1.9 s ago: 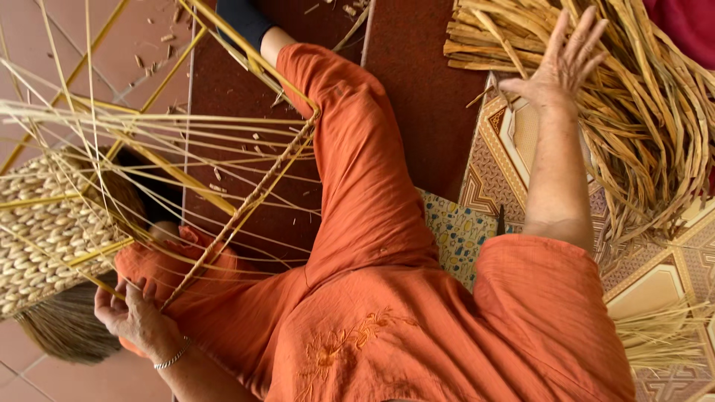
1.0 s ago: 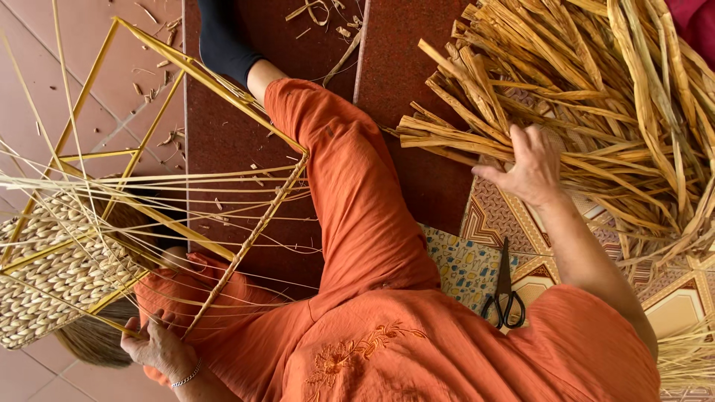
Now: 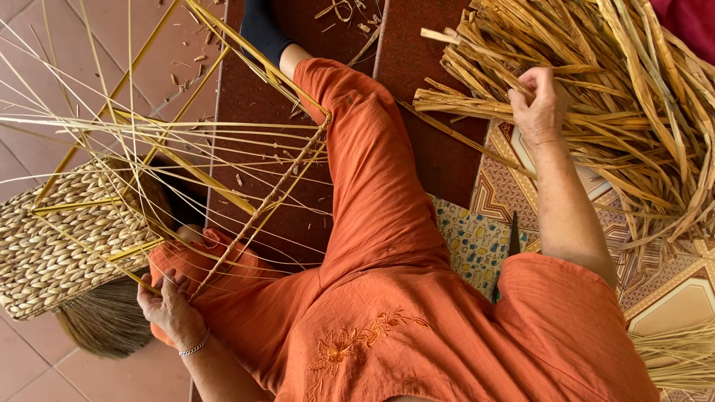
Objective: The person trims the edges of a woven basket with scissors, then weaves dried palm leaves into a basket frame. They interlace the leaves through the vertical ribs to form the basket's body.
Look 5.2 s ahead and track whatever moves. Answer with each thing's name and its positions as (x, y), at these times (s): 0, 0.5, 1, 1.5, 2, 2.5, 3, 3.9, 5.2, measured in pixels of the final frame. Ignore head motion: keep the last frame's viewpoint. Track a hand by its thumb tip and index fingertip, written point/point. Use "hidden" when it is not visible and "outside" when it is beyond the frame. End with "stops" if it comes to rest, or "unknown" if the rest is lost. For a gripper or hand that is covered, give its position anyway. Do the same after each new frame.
yellow wire basket frame with ribs: (190, 156) (190, 158) (184, 170) (215, 157) (171, 166) (147, 212) (164, 181) (144, 190) (148, 190)
dried palm leaf strip: hidden hidden hidden (252, 182) (199, 253) (230, 234) (246, 221) (191, 272) (186, 271)
left hand: (167, 273)/(146, 272) (164, 278)/(144, 277) (162, 285)/(143, 285) (147, 275)/(142, 273) (161, 275)/(131, 258) (157, 296)/(159, 296) (152, 308)/(153, 307) (139, 283)/(136, 271) (137, 284)/(169, 275)
right hand: (514, 88)/(524, 77) (513, 69)/(517, 75) (520, 28)/(517, 30) (256, 180)/(264, 173) (161, 272)/(174, 273) (188, 282)/(187, 276) (196, 277)/(196, 273) (196, 242)/(189, 235) (66, 184)/(76, 172)

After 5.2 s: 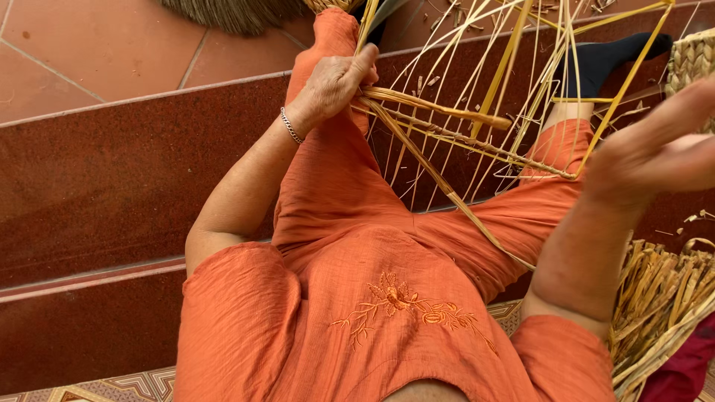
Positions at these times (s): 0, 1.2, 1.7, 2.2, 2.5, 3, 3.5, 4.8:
yellow wire basket frame with ribs: (508, 73) (496, 84) (501, 76) (503, 82) (509, 81) (490, 88) stops
dried palm leaf strip: (391, 106) (403, 124) (417, 86) (424, 73) (410, 93) (393, 125) (404, 125) (404, 117)
left hand: (371, 57)/(372, 83) (380, 86)/(392, 81) (394, 113)/(378, 103) (377, 101)/(385, 75) (388, 100)/(387, 94) (383, 87)/(381, 78) (389, 90)/(392, 92) (397, 111)/(391, 102)
right hand: (624, 60)/(613, 54) (417, 135)/(426, 137) (461, 84)/(499, 90) unknown

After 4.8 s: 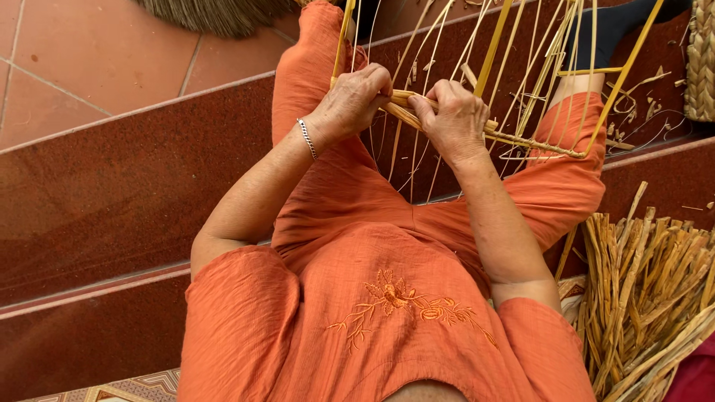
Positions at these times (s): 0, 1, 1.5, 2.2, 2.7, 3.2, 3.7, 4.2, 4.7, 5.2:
yellow wire basket frame with ribs: (486, 65) (487, 70) (476, 70) (479, 76) (478, 74) (472, 77) (473, 76) (474, 75) (468, 86) (464, 83)
dried palm leaf strip: (400, 106) (437, 103) (419, 89) (413, 105) (401, 110) (406, 116) (406, 119) (419, 112) (415, 126) (433, 122)
left hand: (391, 100)/(384, 92) (392, 111)/(410, 95) (409, 118)/(390, 109) (403, 98)/(401, 94) (395, 96)/(389, 88) (401, 95)/(411, 89) (398, 95)/(397, 90) (410, 114)/(413, 102) (413, 100)/(409, 86) (406, 71)/(407, 74)
right hand: (411, 102)/(431, 109) (510, 93)/(523, 97) (490, 28)/(502, 30) (505, 76)/(509, 64) (407, 101)/(427, 107) (420, 152)/(426, 125) (425, 108)/(431, 74) (429, 99)/(445, 105) (428, 135)/(439, 146) (496, 139)/(505, 148)

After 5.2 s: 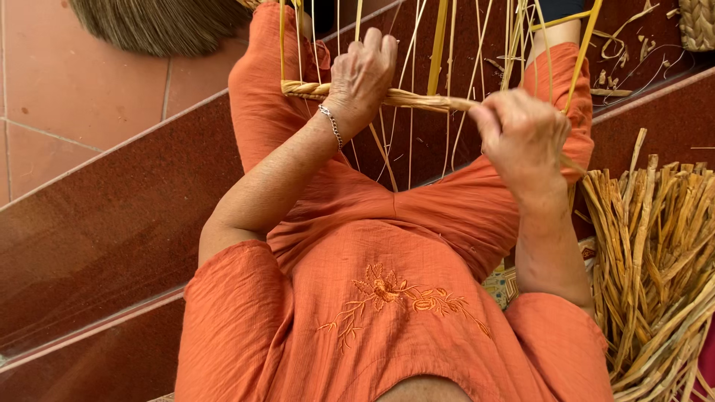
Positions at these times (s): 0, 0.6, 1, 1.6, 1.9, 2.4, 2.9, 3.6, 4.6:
dried palm leaf strip: (408, 100) (402, 100) (394, 100) (402, 105) (396, 110) (422, 120) (420, 113) (423, 103) (411, 117)
left hand: (371, 51)/(374, 54) (391, 82)/(390, 83) (380, 84)/(381, 72) (394, 102)/(391, 94) (390, 88)/(386, 78) (399, 94)/(414, 86) (402, 107)/(404, 105) (409, 111)/(409, 102) (407, 96)/(408, 77)
right hand: (474, 108)/(486, 116) (424, 83)/(426, 79) (403, 73)/(408, 55) (406, 95)/(425, 95) (408, 111)/(423, 117) (443, 139)/(454, 140) (449, 107)/(450, 95) (436, 81)/(440, 84) (555, 177)/(557, 177)

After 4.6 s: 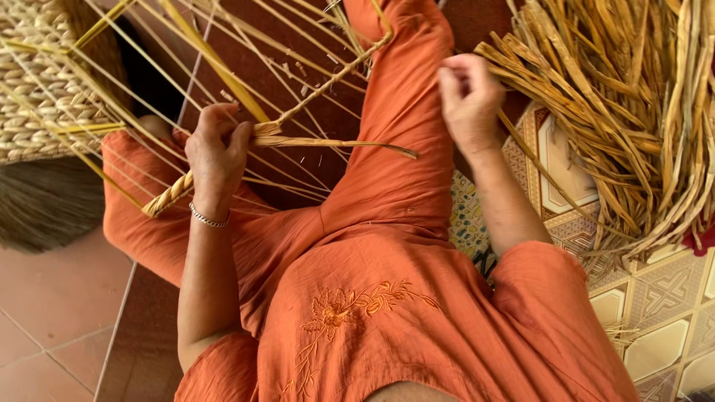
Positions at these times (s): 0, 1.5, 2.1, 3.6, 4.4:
yellow wire basket frame with ribs: (223, 78) (234, 79) (235, 74) (238, 69) (223, 79)
dried palm leaf strip: (266, 134) (253, 133) (267, 120) (275, 119) (270, 124)
dried palm leaf strip: hidden (374, 85) (385, 79) (382, 112) (378, 77)
left hand: (246, 121)/(230, 107) (252, 135)/(240, 137) (257, 121)/(259, 110) (260, 125)/(257, 115) (259, 116)/(262, 87)
right hand: (443, 71)/(444, 71) (264, 114)/(270, 114) (295, 107)/(294, 100) (296, 123)/(300, 122) (345, 74)/(358, 75)

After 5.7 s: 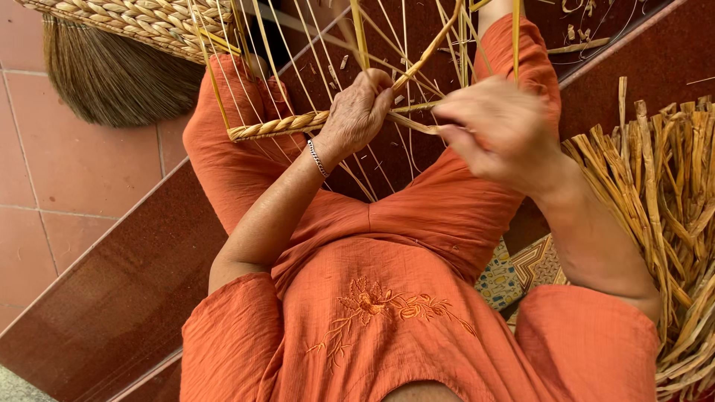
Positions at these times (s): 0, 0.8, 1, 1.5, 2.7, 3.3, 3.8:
dried palm leaf strip: (397, 115) (397, 108) (395, 106) (400, 106) (408, 109) (402, 94) (411, 101)
dried palm leaf strip: (430, 50) (413, 79) (427, 78) (448, 82) (541, 141) (537, 138) (532, 136)
left hand: (388, 90)/(385, 91) (387, 102)/(385, 90) (379, 102)/(381, 92) (392, 104)/(385, 102) (399, 89)/(402, 85) (399, 87)/(402, 83) (407, 95)/(404, 91)
right hand: (458, 130)/(462, 123) (425, 74)/(427, 68) (398, 87)/(425, 84) (411, 96)/(433, 90) (448, 115)/(459, 114) (421, 80)/(418, 55) (423, 84)/(427, 83)

